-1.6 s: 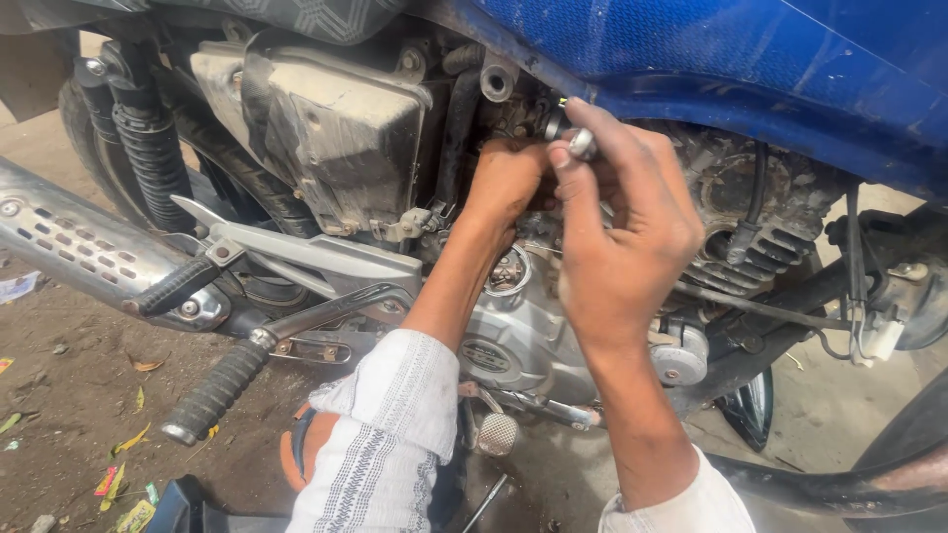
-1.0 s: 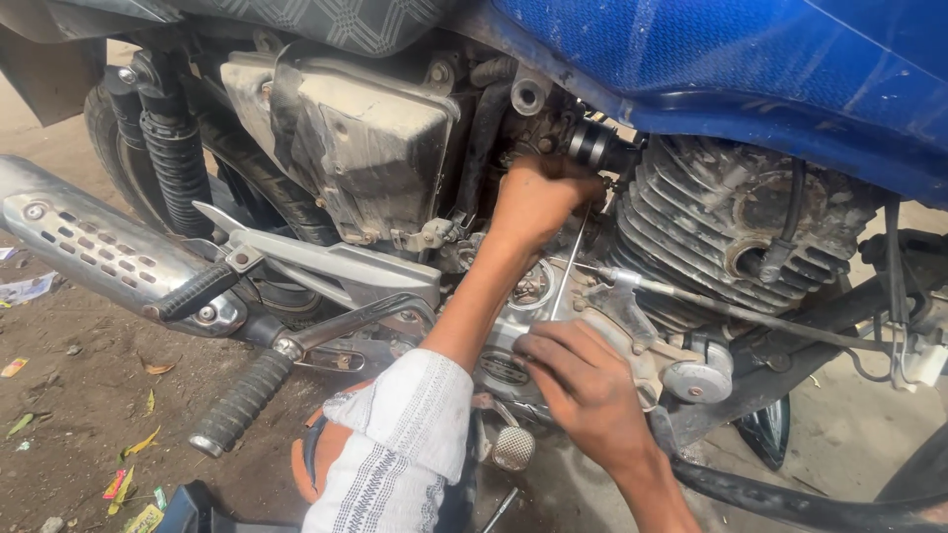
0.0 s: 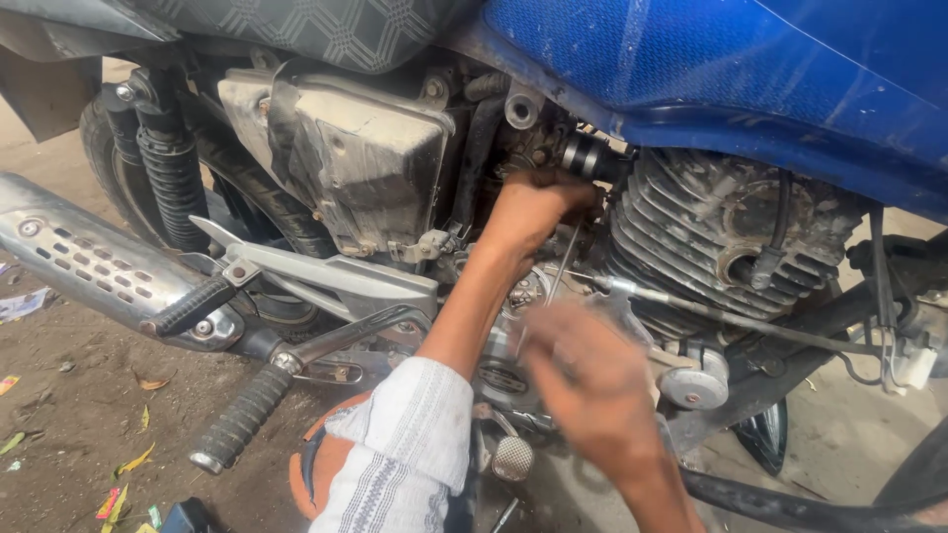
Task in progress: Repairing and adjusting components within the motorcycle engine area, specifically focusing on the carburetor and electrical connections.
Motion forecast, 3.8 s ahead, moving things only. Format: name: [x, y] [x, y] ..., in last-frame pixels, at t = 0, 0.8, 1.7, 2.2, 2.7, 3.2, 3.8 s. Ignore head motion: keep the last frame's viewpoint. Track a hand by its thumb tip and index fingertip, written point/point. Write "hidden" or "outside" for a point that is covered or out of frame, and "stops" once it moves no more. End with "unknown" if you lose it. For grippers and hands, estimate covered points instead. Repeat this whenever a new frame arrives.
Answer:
silver ring spanner: [564, 264] [539, 245] [581, 130] [563, 249] [567, 271] stops
left hand: [585, 180]/[585, 196] [580, 177]/[589, 181] [567, 158]/[569, 189] [583, 184]/[586, 184] [583, 185]/[586, 187] [589, 190]/[590, 192] [581, 189]/[583, 187]
right hand: [550, 312]/[542, 289] [552, 235]/[537, 196] [557, 177]/[561, 147] [551, 271]/[540, 246] [528, 351]/[519, 333] [523, 361]/[513, 344] [520, 359]/[507, 338]

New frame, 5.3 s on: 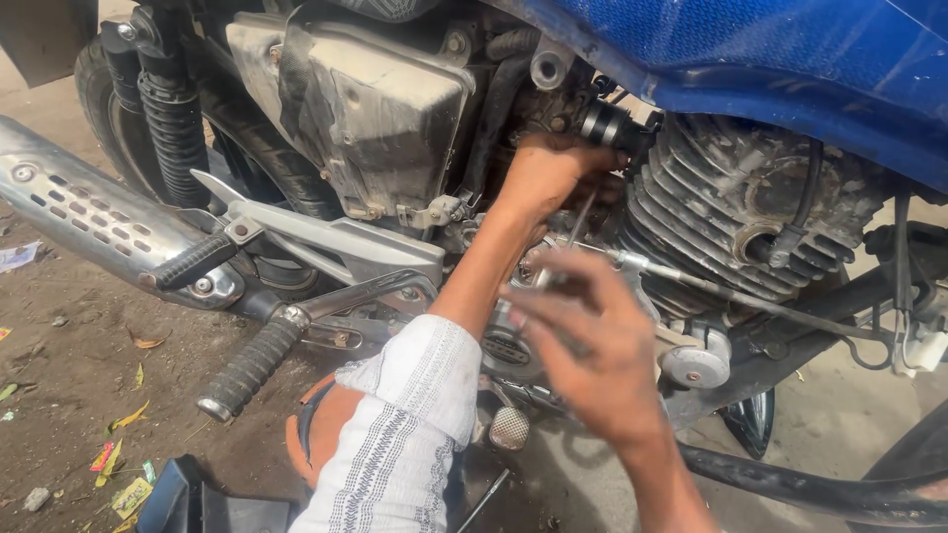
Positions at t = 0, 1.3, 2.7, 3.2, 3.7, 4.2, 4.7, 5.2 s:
silver ring spanner: [573, 234] [623, 221] [578, 257] [571, 260] [587, 200] [622, 216] [568, 266] [658, 365]
left hand: [603, 143]/[612, 146] [611, 158]/[611, 160] [616, 163]/[621, 162] [609, 160]/[617, 156] [612, 158]/[615, 157] [612, 154]/[621, 160] [601, 165]/[586, 156] [676, 359]/[671, 348]
right hand: [538, 290]/[534, 260] [574, 297]/[568, 289] [518, 359]/[524, 349] [516, 354]/[527, 345] [542, 259]/[548, 253] [580, 276]/[575, 276] [544, 507]/[553, 518] [642, 528]/[666, 509]

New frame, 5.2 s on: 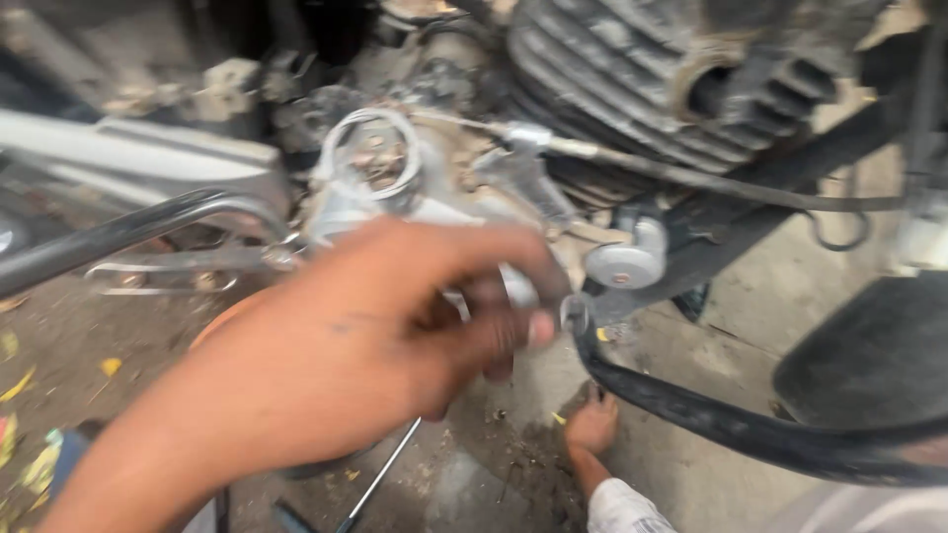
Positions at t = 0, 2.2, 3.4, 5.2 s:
silver ring spanner: [511, 296] [51, 528] hidden hidden
left hand: [534, 286]/[535, 264] outside unknown

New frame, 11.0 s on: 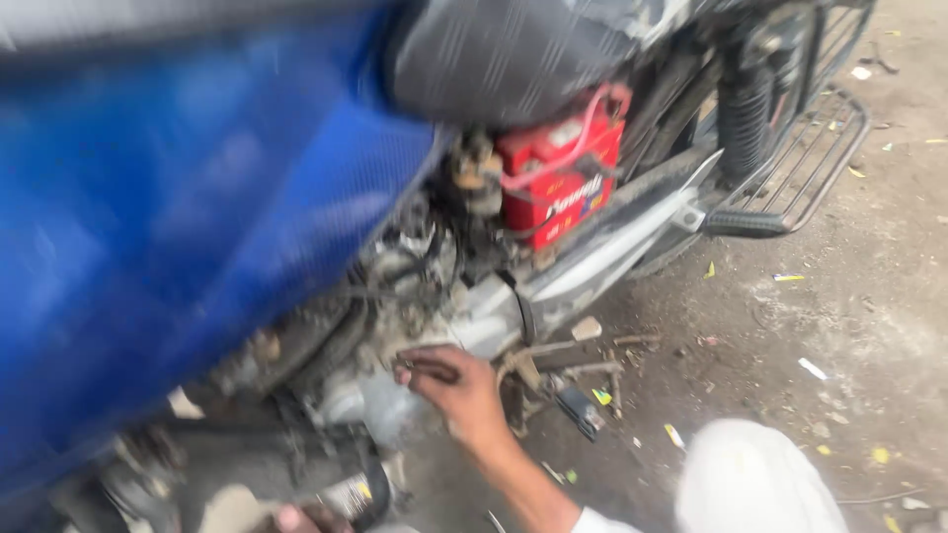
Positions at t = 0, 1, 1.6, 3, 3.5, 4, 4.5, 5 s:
left hand: [260, 509]/[281, 515] outside/[256, 507] [389, 396]/[371, 373] [354, 256]/[330, 253] [348, 255]/[329, 248] [356, 258]/[331, 241] [366, 290]/[345, 263] [355, 252]/[331, 233]
right hand: [414, 370]/[413, 356] [415, 360]/[405, 342] [397, 268]/[389, 259] [382, 249]/[378, 232] [372, 248]/[363, 231] [367, 239]/[360, 227] [370, 240]/[361, 222] [372, 246]/[359, 227]

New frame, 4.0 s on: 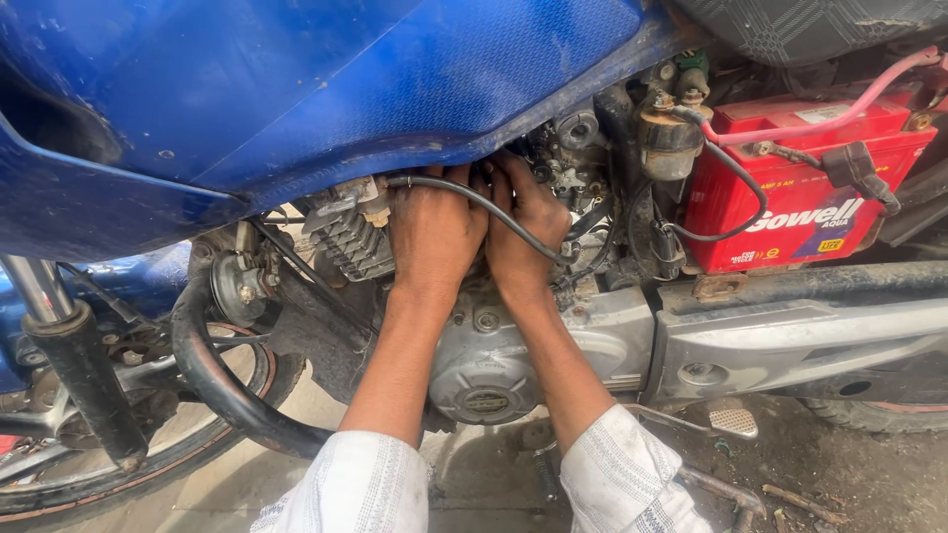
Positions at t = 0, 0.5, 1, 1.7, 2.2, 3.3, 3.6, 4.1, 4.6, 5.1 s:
left hand: [479, 187]/[463, 161] [467, 208]/[460, 172] [480, 180]/[466, 150] [483, 189]/[466, 153] [484, 177]/[467, 159] [497, 187]/[478, 151] [497, 194]/[486, 153] [485, 184]/[483, 146] [487, 168]/[484, 144] [482, 189]/[476, 147]
right hand: [496, 167]/[495, 151] [500, 172]/[499, 149] [500, 182]/[498, 160] [500, 189]/[494, 163] [497, 191]/[490, 168] [529, 220]/[517, 203] [522, 224]/[510, 214] [507, 227]/[497, 232] [509, 233]/[498, 231] [506, 242]/[497, 241]

